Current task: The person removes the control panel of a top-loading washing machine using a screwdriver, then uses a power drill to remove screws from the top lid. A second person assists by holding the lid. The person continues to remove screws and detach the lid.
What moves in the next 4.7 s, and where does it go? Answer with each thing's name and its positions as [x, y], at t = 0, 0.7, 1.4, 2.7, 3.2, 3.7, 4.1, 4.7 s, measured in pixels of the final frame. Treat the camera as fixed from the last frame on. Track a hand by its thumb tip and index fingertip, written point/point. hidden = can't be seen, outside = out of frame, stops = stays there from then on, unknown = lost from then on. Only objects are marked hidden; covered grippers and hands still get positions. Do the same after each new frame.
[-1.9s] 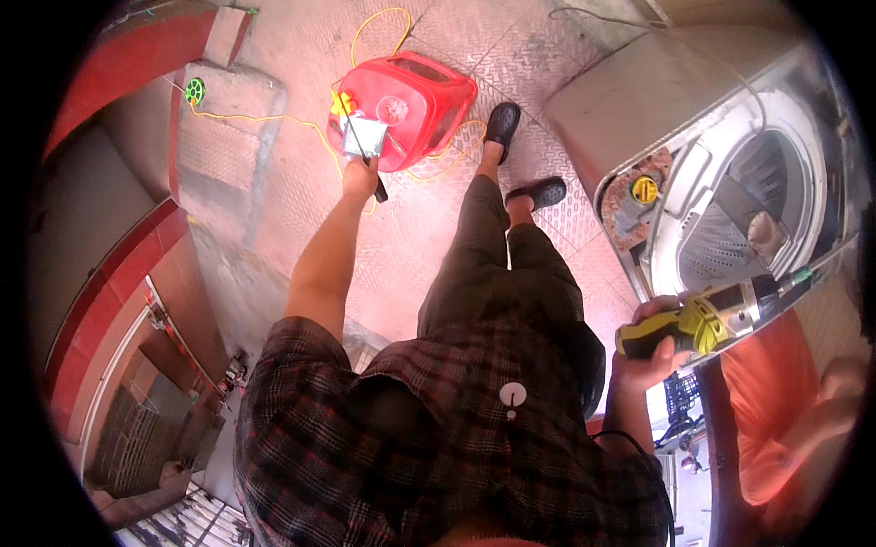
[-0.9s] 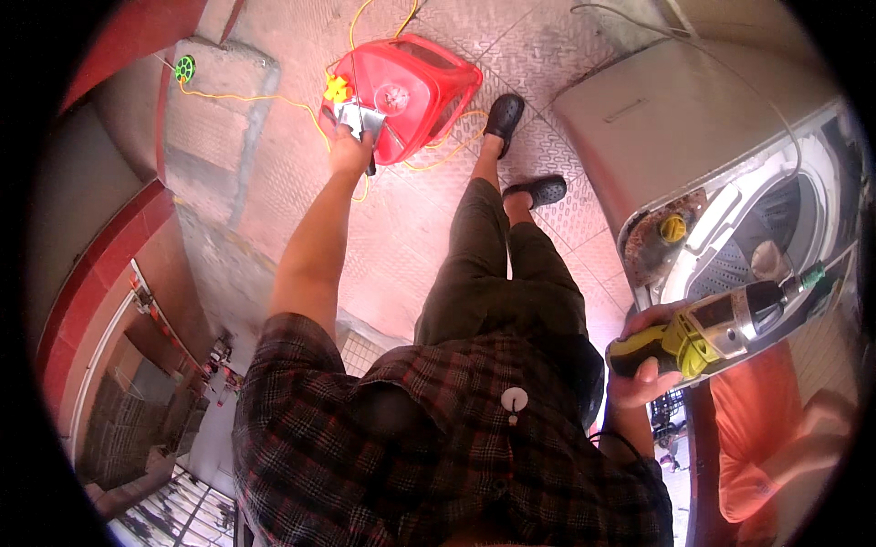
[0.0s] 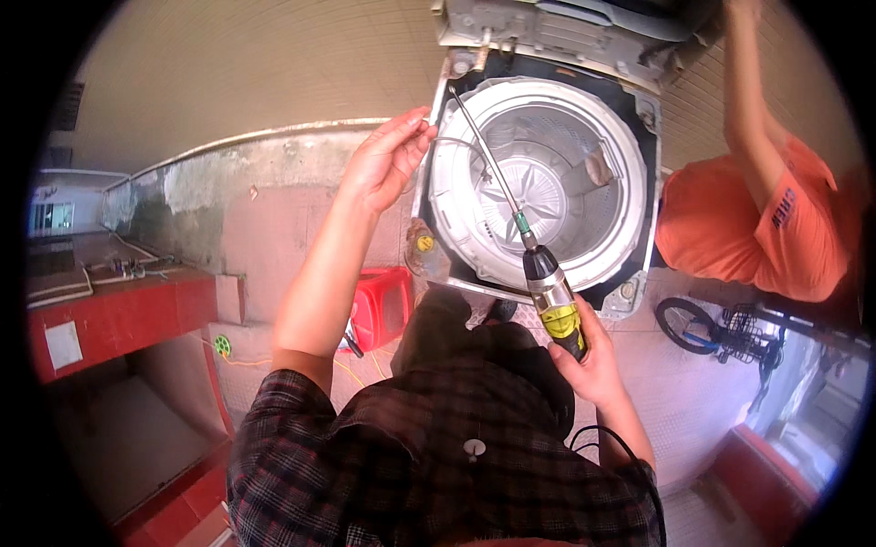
yellow-green cordless drill: [553, 301] [550, 298] [554, 302] [546, 290] [636, 210] [708, 100] [728, 73] [726, 62]
left hand: [408, 119]/[421, 112] [443, 83]/[460, 83] [450, 90]/[466, 98] [495, 94]/[507, 105] outside outside stops
right hand: [551, 349]/[568, 293] [547, 345]/[571, 290] [550, 341]/[577, 319] [548, 331]/[548, 308] [609, 288]/[645, 237] [698, 165]/[716, 137] [727, 121]/[725, 108] [726, 102]/[729, 94]

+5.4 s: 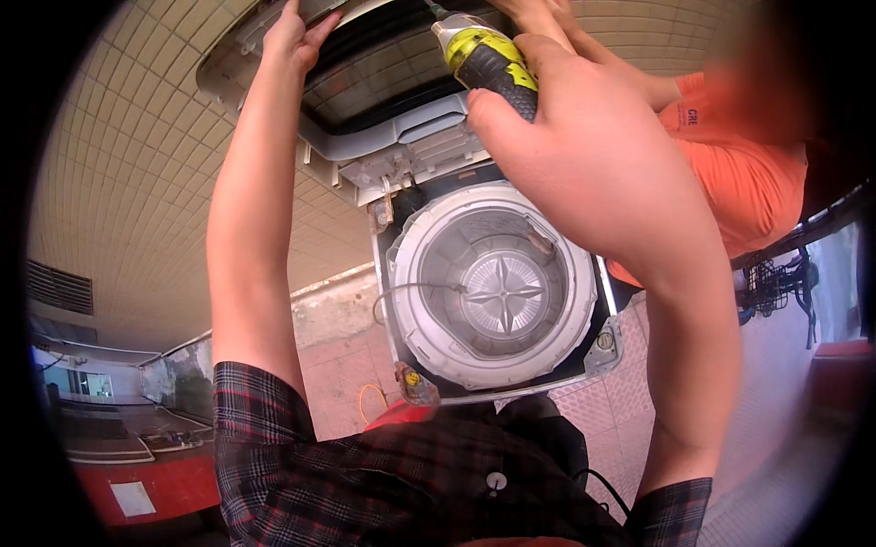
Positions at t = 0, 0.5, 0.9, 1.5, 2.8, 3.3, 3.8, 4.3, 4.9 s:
yellow-green cordless drill: [482, 55] [465, 56] [451, 57] [444, 54] [448, 55] [426, 81] [389, 73] [391, 83] [391, 81]
left hand: outside/[300, 4] outside/[294, 10] outside/[302, 8] outside/[305, 8] outside/[306, 9] outside/[315, 5] outside outside outside
right hand: [501, 125]/[522, 80] [482, 122]/[512, 89] [460, 119]/[500, 91] [481, 119]/[501, 108] [476, 102]/[485, 56] [461, 158]/[440, 42] [398, 147]/[439, 64] [404, 158]/[439, 80] [394, 152]/[440, 70]

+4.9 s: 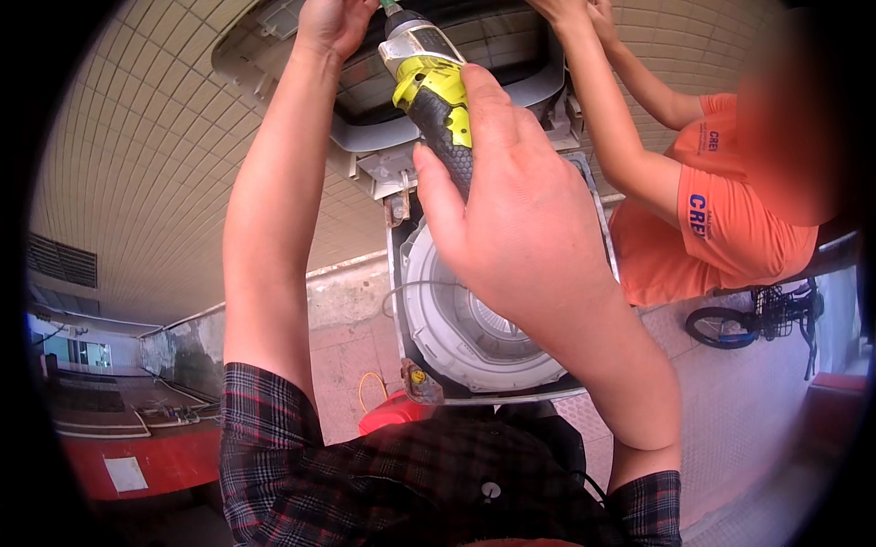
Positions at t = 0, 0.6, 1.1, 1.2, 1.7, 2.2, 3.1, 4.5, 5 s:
yellow-green cordless drill: [431, 85] [382, 51] [319, 45] [320, 46] [333, 32] [346, 19] [467, 115] [541, 86] [546, 97]
left hand: outside outside outside outside outside outside outside [283, 3]/outside [310, 0]/outside
right hand: [429, 163]/[485, 77] [435, 127]/[458, 14] [311, 107]/[336, 3] [308, 114]/[338, 11] [304, 99]/[357, 16] [308, 110]/outside [495, 196]/[482, 89] [545, 151]/[588, 78] [552, 157]/[588, 85]

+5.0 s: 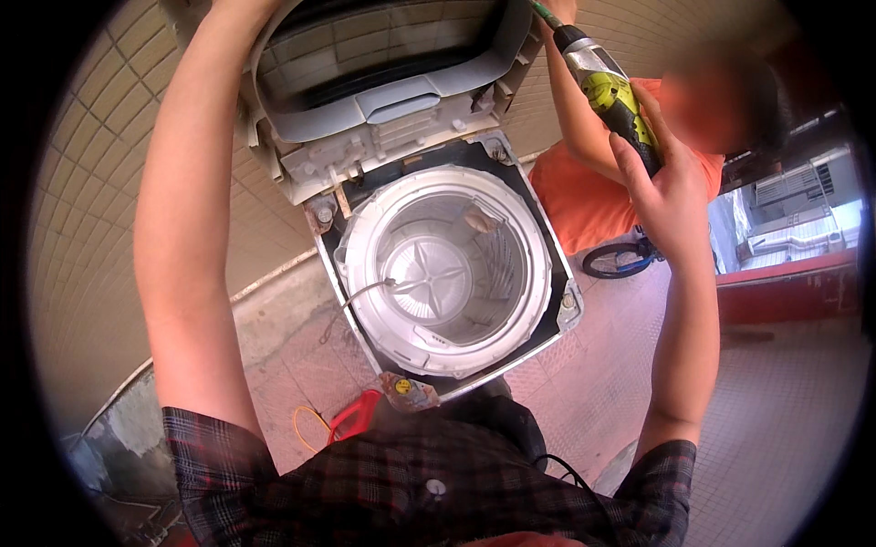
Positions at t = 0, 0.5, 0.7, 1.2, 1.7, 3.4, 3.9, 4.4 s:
yellow-green cordless drill: [608, 93] [602, 88] [591, 102] [611, 95] [627, 85] hidden [570, 300] [423, 470]
left hand: outside outside outside outside outside outside [445, 167]/[486, 158] [384, 468]/[390, 451]
right hand: [619, 140]/[638, 92] [626, 161]/[651, 109] [604, 168]/[631, 112] [611, 152]/[637, 90] [632, 159]/[661, 92] [630, 188]/[663, 105] [579, 356]/[588, 287] [499, 438]/[478, 417]

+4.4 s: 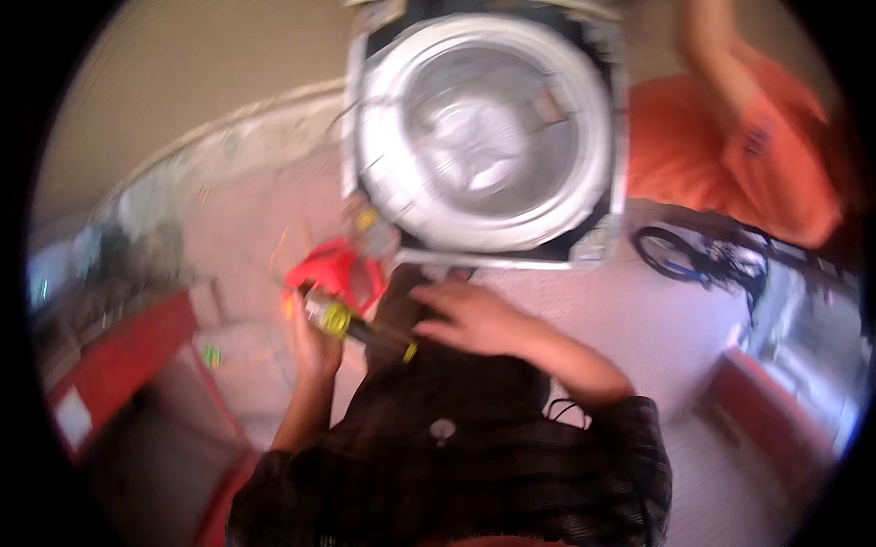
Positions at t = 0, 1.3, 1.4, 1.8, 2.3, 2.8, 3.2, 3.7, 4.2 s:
yellow-green cordless drill: [335, 319] [384, 296] [382, 294] [371, 300] [355, 359] [387, 362] [383, 360] [367, 352] [367, 353]
long black-handled screwdriver: hidden [336, 304] [335, 304] [331, 333] [341, 379] [374, 378] [369, 369] [350, 359] [347, 362]
flat blue-grey plastic case: hidden [321, 310] [321, 310] [321, 310] [321, 310] [320, 309] [313, 323] [323, 325] [324, 336]
left hand: [296, 294]/[314, 280] [354, 315]/[349, 322] [352, 316]/[348, 321] [346, 333]/[350, 328] [347, 365]/[351, 362] [380, 366]/[384, 367] [375, 360]/[379, 362] [360, 351]/[361, 354] [358, 353]/[359, 355]
right hand: [424, 328]/[420, 290] [387, 309]/[388, 293] [386, 306]/[387, 294] [377, 313]/[372, 295] [370, 366]/[356, 348] [347, 320]/[342, 314] [341, 329]/[336, 328] [353, 335]/[350, 332] [358, 341]/[352, 339]

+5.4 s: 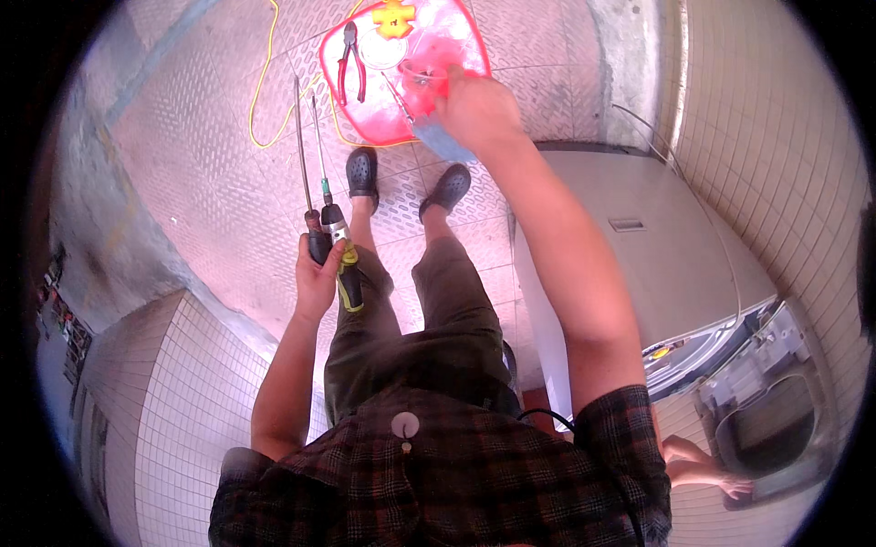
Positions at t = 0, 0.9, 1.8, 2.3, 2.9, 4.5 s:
yellow-green cordless drill: [345, 253] [356, 223] [379, 246] [450, 265] [480, 266] [553, 152]
long black-handled screwdriver: [312, 219] [327, 181] [338, 207] [316, 137] [365, 99] [378, 94]
flat blue-grey plastic case: [441, 139] [496, 119] [427, 325] [427, 349] [450, 336] [255, 262]
left hand: [340, 241]/[330, 237] [352, 210]/[339, 209] [372, 237]/[361, 219] [351, 156]/[340, 166] [382, 123]/[357, 127] [264, 281]/[262, 268]
right hand: [442, 100]/[459, 84] [432, 107]/[438, 93] [399, 295]/[407, 254] [423, 289]/[417, 280] [455, 284]/[451, 272] [533, 168]/[530, 175]

